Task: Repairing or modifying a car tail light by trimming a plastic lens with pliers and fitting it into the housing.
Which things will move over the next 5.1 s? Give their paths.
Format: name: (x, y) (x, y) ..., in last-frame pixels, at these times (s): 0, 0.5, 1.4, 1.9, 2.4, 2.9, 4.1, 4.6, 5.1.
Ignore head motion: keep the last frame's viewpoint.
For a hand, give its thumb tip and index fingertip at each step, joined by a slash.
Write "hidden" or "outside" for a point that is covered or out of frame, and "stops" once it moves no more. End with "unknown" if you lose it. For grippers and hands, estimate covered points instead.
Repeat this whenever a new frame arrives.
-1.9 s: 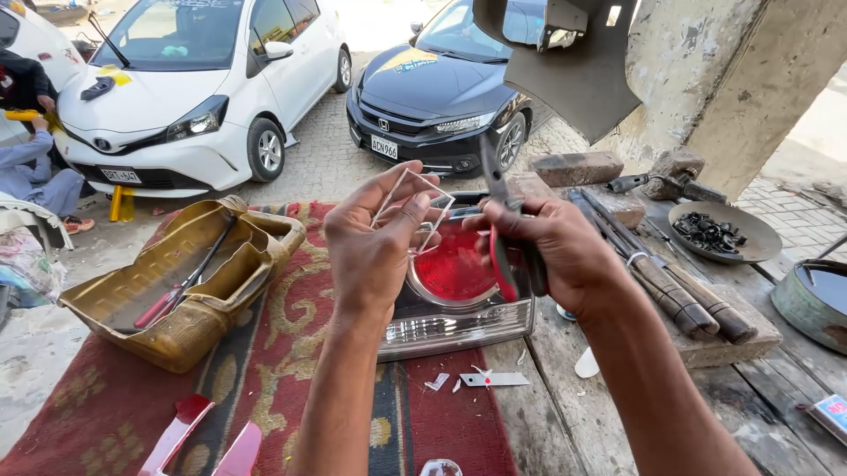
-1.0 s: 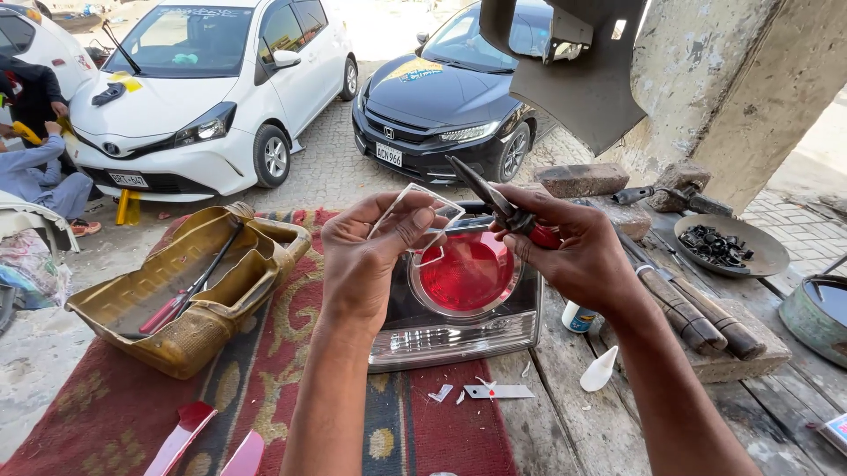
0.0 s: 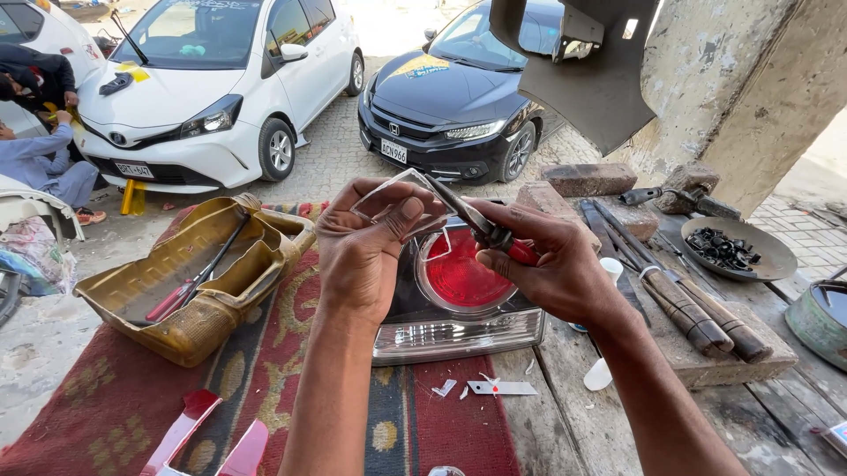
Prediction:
clear rectangular plastic piece: (401, 202) (401, 201) (410, 211) (410, 211) (418, 215) (418, 214) (419, 200) (409, 195) (407, 196)
left hand: (421, 205)/(406, 191) (423, 203)/(405, 188) (433, 214)/(417, 199) (436, 215)/(423, 197) (441, 220)/(427, 203) (438, 219)/(425, 201) (428, 194)/(415, 157) (431, 191)/(409, 156) (425, 186)/(404, 152)
right hand: (480, 257)/(473, 204) (471, 259)/(468, 201) (475, 255)/(463, 198) (468, 254)/(467, 201) (479, 259)/(468, 211) (475, 249)/(467, 190) (461, 237)/(461, 186) (463, 241)/(462, 198) (461, 239)/(461, 188)

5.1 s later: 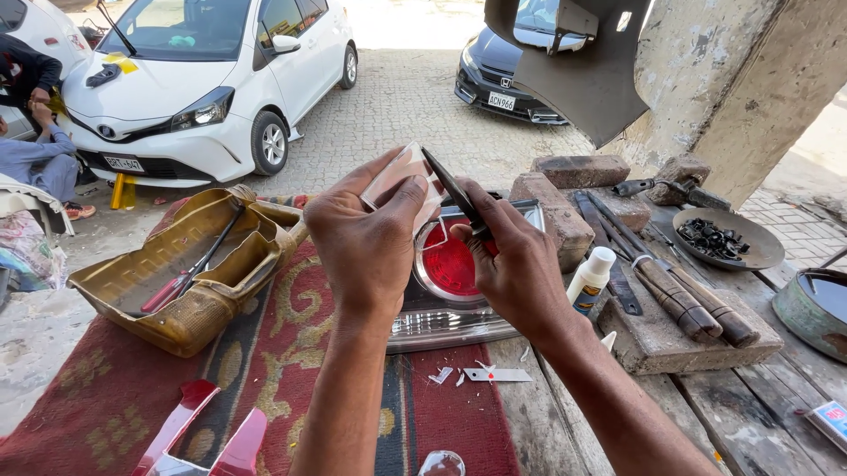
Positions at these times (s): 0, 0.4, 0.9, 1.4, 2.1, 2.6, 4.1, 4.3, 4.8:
clear rectangular plastic piece: (404, 185) (406, 182) (410, 189) (409, 189) (418, 198) (414, 199) (405, 186) (403, 184) (396, 181)
left hand: (422, 175)/(401, 141) (430, 178)/(410, 144) (423, 181)/(407, 149) (434, 184)/(419, 148) (435, 194)/(430, 157) (441, 198)/(436, 161) (416, 182)/(403, 166) (415, 178)/(401, 163) (420, 175)/(400, 158)
right hand: (458, 229)/(457, 178) (462, 229)/(459, 191) (465, 228)/(458, 176) (452, 238)/(447, 218) (471, 220)/(463, 173) (441, 236)/(440, 191) (472, 245)/(458, 204) (472, 246)/(456, 207) (466, 240)/(458, 203)

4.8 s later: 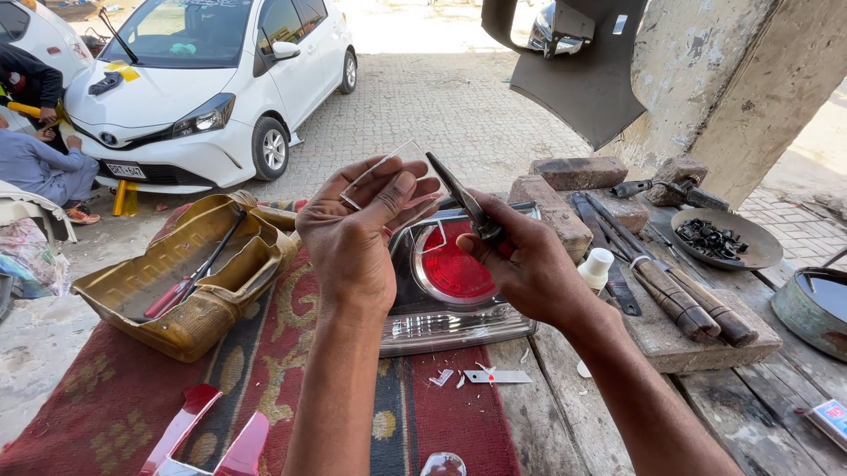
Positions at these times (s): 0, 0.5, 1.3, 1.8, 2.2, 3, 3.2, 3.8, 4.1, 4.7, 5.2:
red and black needle-nose pliers: (483, 223) (477, 218) (478, 225) (483, 223) (477, 226) (521, 200) (525, 196) (550, 188) (543, 185) (492, 206) (484, 208)
clear rectangular plastic piece: (393, 185) (398, 184) (397, 185) (398, 185) (394, 186) (437, 198) (448, 200) (475, 193) (454, 200) (407, 185) (388, 185)
left hand: (417, 179)/(398, 163) (420, 173)/(400, 150) (415, 175)/(393, 149) (423, 175)/(396, 151) (421, 176)/(397, 149) (450, 203)/(429, 176) (455, 211)/(440, 193) (489, 224)/(459, 153) (468, 196)/(432, 188) (428, 172)/(414, 159) (412, 171)/(399, 154)
right hand: (464, 243)/(455, 206) (465, 226)/(463, 185) (457, 234)/(456, 186) (464, 230)/(458, 186) (455, 230)/(454, 183) (498, 217)/(482, 195) (493, 214)/(486, 196) (510, 209)/(506, 173) (513, 224)/(511, 171) (473, 225)/(467, 175) (481, 237)/(463, 193)

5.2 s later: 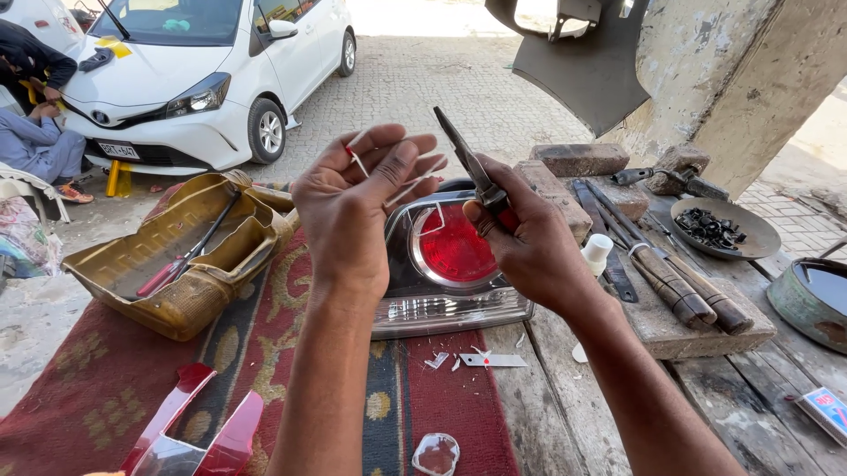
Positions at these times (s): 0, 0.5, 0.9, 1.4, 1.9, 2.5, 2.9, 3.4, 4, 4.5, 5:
red and black needle-nose pliers: (488, 192) (482, 197) (492, 197) (482, 198) (481, 199) (500, 332) (473, 381) (484, 356) (531, 182) (519, 191) (523, 198)
clear rectangular plastic piece: hidden (354, 191) (366, 198) (359, 196) (363, 198) (352, 209) (329, 251) (314, 284) stops
left hand: (416, 150)/(403, 133) (372, 176)/(371, 192) (378, 184)/(374, 195) (380, 184)/(376, 194) (376, 187)/(368, 196) (364, 188)/(351, 195) (335, 250)/(342, 243) (376, 209)/(392, 221) (410, 213)/(405, 209) (420, 205)/(417, 193) (422, 206)/(417, 193)
right hand: (484, 222)/(467, 176) (479, 218)/(487, 222) (526, 190)/(489, 178) (533, 188)/(478, 175) (514, 192)/(470, 179) (541, 322)/(495, 316) (531, 378)/(466, 360) (534, 360)/(473, 332) (555, 198)/(527, 168) (557, 190)/(520, 171) (556, 205)/(515, 177)

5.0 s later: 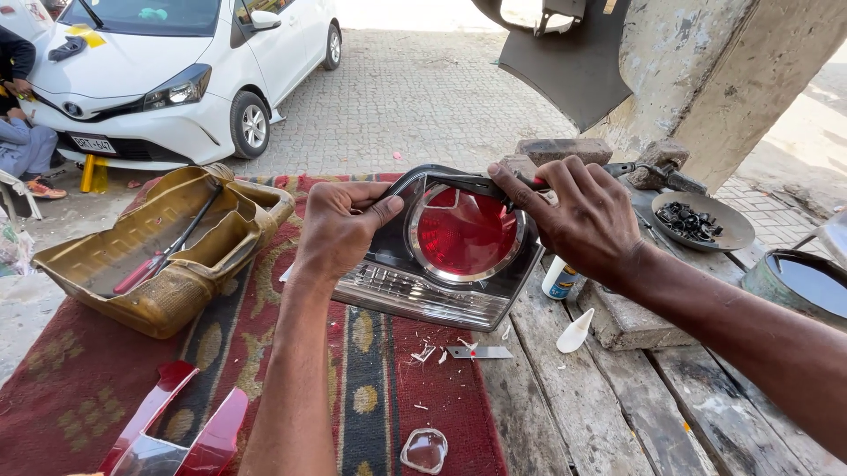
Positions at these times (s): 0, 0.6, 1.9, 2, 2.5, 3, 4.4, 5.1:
red and black needle-nose pliers: (506, 189) (508, 194) (449, 259) (453, 259) (453, 269) (464, 273) (466, 288) (479, 267)
car tail light with round red lens: (446, 249) (447, 249) (447, 237) (449, 238) (453, 238) (458, 237) stops
left hand: (405, 197)/(401, 185) (406, 197)/(404, 187) (419, 202)/(405, 206) (417, 203)/(404, 207) (421, 202)/(407, 206) (424, 206)/(409, 209) (429, 205)/(414, 216) (429, 210)/(414, 207)
right hand: (538, 196)/(498, 168) (560, 208)/(515, 172) (437, 271)/(417, 274) (442, 271)/(422, 275) (445, 283)/(427, 292) (452, 295)/(426, 293) (455, 319)/(431, 307) (469, 283)/(443, 282)

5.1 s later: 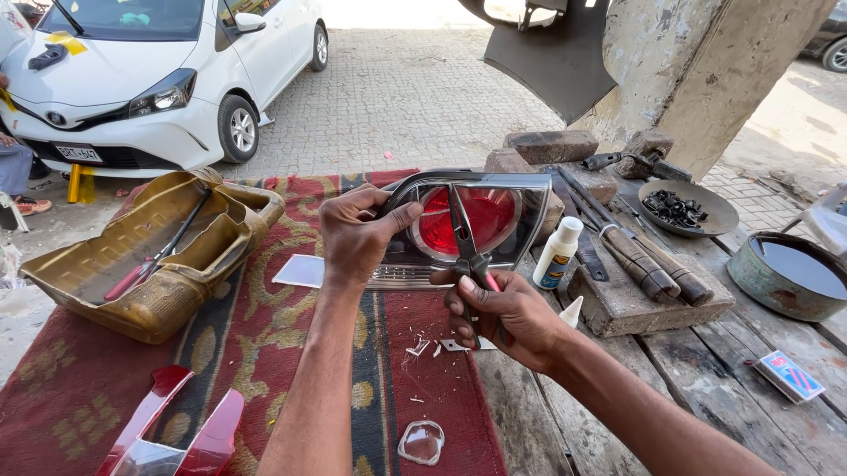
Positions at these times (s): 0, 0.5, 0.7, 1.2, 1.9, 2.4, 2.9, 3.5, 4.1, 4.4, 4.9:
red and black needle-nose pliers: (471, 262) (475, 261) (477, 260) (485, 258) (492, 261) (501, 257) (504, 258) (508, 254) (503, 258) (502, 255) (496, 293)
right hand: (462, 278)/(436, 278) (463, 287)/(435, 278) (468, 284)/(439, 277) (479, 280)/(452, 281) (490, 296)/(460, 284) (493, 277)/(468, 283) (498, 292)/(467, 279) (499, 268)/(483, 292) (491, 279)/(476, 300) (494, 272)/(474, 288) (490, 319)/(486, 340)

